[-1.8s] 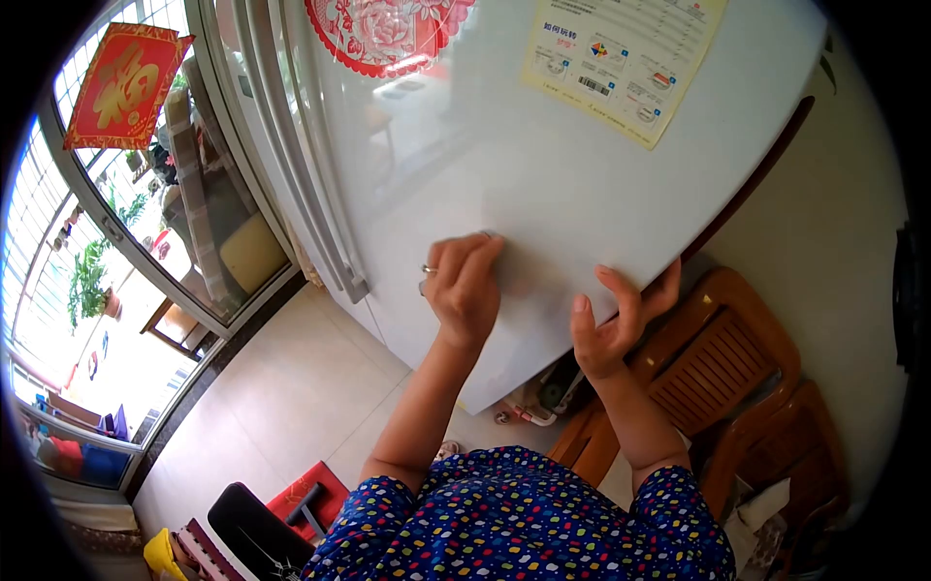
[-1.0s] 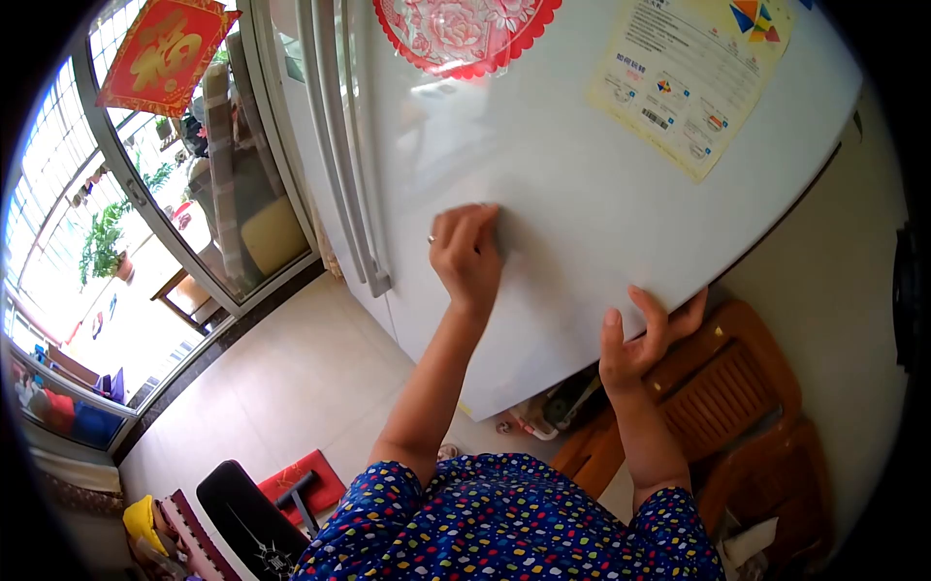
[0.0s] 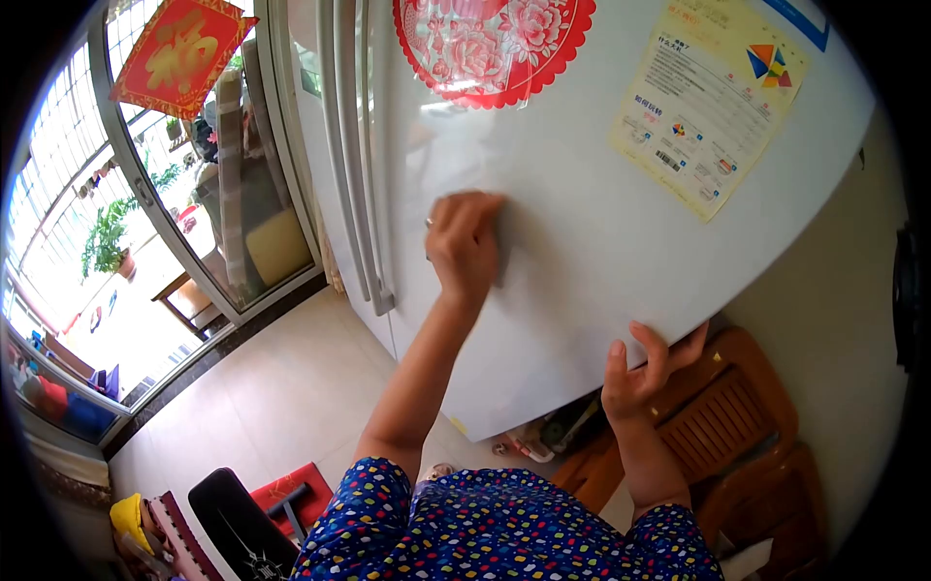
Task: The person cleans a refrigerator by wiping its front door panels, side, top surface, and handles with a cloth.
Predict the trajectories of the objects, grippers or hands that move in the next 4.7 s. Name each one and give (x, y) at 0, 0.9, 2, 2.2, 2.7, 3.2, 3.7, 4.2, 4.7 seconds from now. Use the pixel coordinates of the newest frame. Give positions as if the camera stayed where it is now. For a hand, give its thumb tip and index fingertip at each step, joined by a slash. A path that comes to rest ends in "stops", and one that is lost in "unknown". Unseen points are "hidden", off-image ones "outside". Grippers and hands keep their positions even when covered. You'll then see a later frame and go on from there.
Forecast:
gray cleaning cloth: (499, 261) (471, 347) (423, 271) (419, 185) (629, 309) (577, 253) (536, 193) (558, 243) (580, 291)
left hand: (486, 206)/(495, 200) (438, 276)/(438, 262) (403, 262)/(394, 231) (439, 184)/(421, 172) (629, 361)/(659, 324) (594, 303)/(615, 252) (568, 241)/(564, 174) (586, 297)/(601, 246) (588, 336)/(601, 297)
right hand: (621, 343)/(636, 324) (473, 433)/(506, 390) (666, 347)/(686, 327) (693, 330)/(726, 272) (690, 326)/(717, 271) (691, 336)/(729, 285) (676, 330)/(698, 308) (676, 325)/(682, 300) (658, 319)/(671, 303)

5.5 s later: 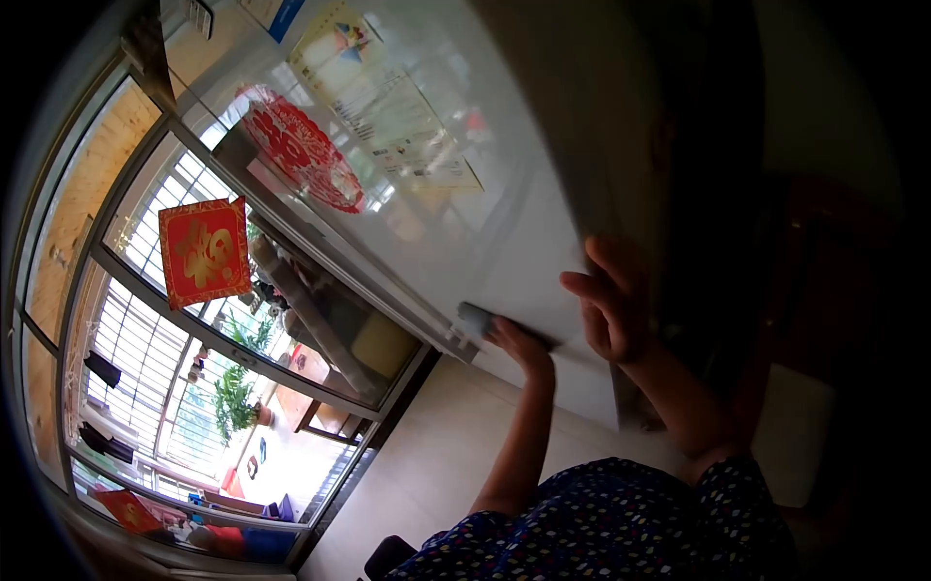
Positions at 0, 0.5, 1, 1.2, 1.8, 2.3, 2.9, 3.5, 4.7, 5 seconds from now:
gray cleaning cloth: (480, 320) (452, 292) (491, 143) outside outside hidden hidden hidden hidden outside
left hand: (499, 320)/(486, 313) (468, 297)/(451, 295) (577, 203)/(557, 125) (527, 38)/outside unknown
right hand: (578, 286)/(561, 278) (582, 283)/(563, 273) (602, 288)/(588, 263) (607, 299)/(586, 273) unknown

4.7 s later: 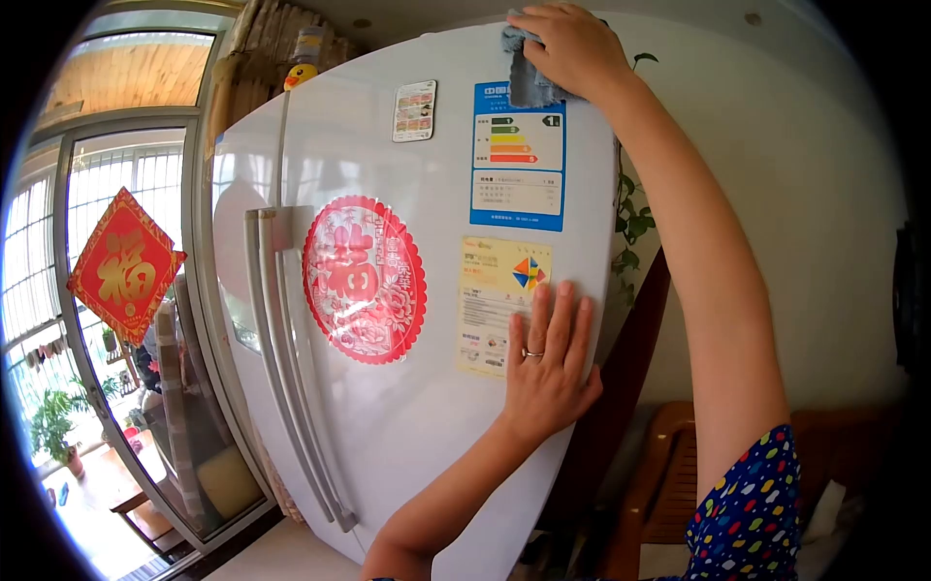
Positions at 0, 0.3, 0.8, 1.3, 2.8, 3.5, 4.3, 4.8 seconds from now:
gray cleaning cloth: (529, 70) (474, 75) (524, 81) (585, 71) (591, 98) (559, 122) (552, 457) (535, 503)
left hand: (587, 368)/(582, 299) (588, 368)/(582, 297) (584, 369)/(582, 302) (582, 367)/(579, 302) (574, 369)/(569, 303) (576, 365)/(562, 303) (576, 385)/(549, 306) (582, 391)/(577, 336)
right hand: (527, 36)/(518, 20) (475, 51)/(465, 28) (521, 56)/(519, 20) (596, 40)/(592, 36) (565, 98)/(562, 89) (553, 132)/(610, 95) (523, 467)/(561, 418) (505, 513)/(531, 478)

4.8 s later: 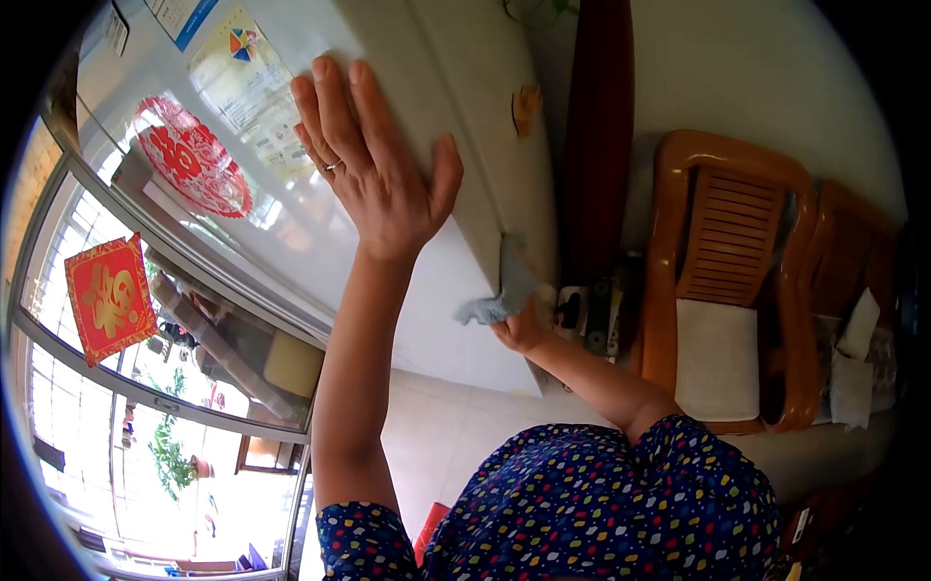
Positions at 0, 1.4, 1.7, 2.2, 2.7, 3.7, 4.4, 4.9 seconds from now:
gray cleaning cloth: (503, 288) (429, 200) (481, 299) (458, 301) (479, 308) (459, 310) (483, 310) (365, 208)
left hand: (448, 134)/(357, 65) (375, 333)/(360, 314) (464, 345)/(455, 325) (495, 347)/(457, 313) (526, 346)/(474, 310) (512, 350)/(457, 315) (552, 365)/(485, 321) (472, 291)/(373, 228)
right hand: (474, 306)/(485, 258) (415, 220)/(414, 192) (499, 315)/(467, 302) (473, 321)/(452, 304) (489, 331)/(472, 311) (468, 336)/(457, 319) (497, 323)/(481, 309) (386, 237)/(354, 213)

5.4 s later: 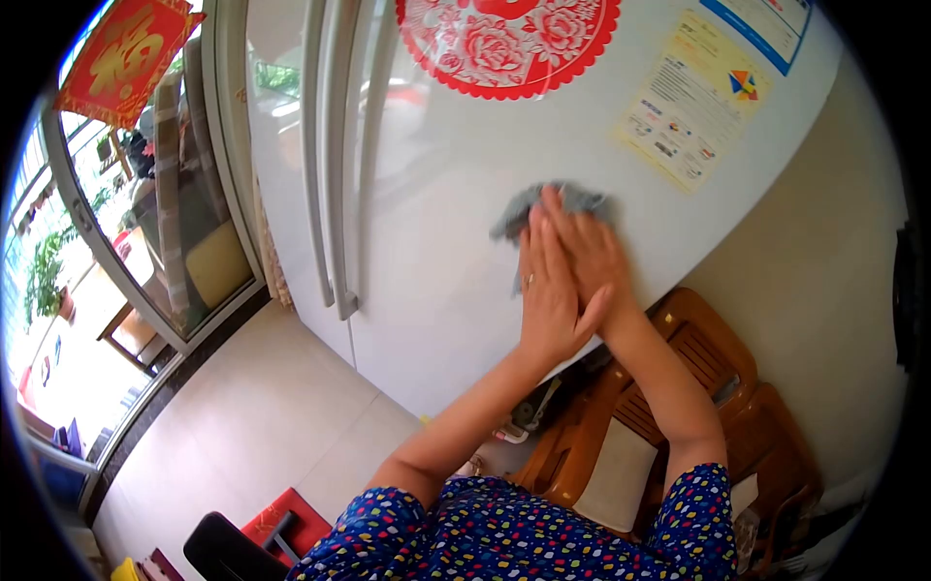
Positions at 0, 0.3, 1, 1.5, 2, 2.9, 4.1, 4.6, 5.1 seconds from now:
gray cleaning cloth: (550, 211) (482, 240) (455, 202) (384, 300) (359, 279) (386, 306) (385, 327) stops
left hand: (610, 287)/(547, 218) (538, 290)/(480, 248) (507, 216)/(470, 187) (395, 286)/(394, 287) (369, 269)/(363, 269) (394, 296)/(397, 298) (389, 327)/(385, 324) (398, 336)/(391, 327) (396, 338)/(391, 329)
right hand: (540, 245)/(542, 205) (498, 271)/(490, 241) (513, 245)/(493, 218) (534, 240)/(523, 193) (532, 243)/(522, 197) (532, 238)/(515, 197) (412, 216)/(399, 208) stops

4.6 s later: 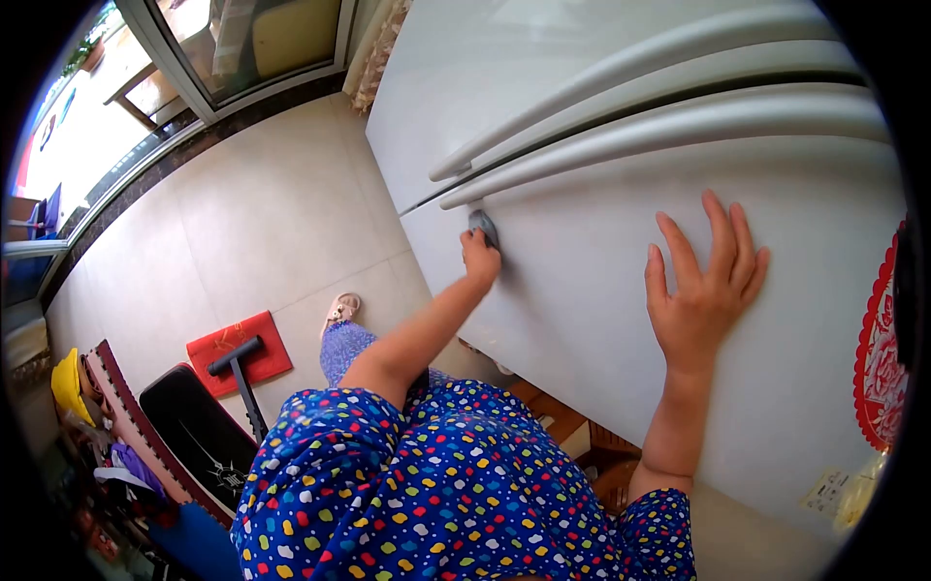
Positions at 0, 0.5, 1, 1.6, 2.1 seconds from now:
gray cleaning cloth: (484, 231) (483, 231) (506, 240) (454, 237) (537, 176)
left hand: (488, 247)/(484, 229) (485, 249)/(483, 230) (508, 253)/(500, 231) (453, 226)/(461, 214) (526, 195)/(534, 188)

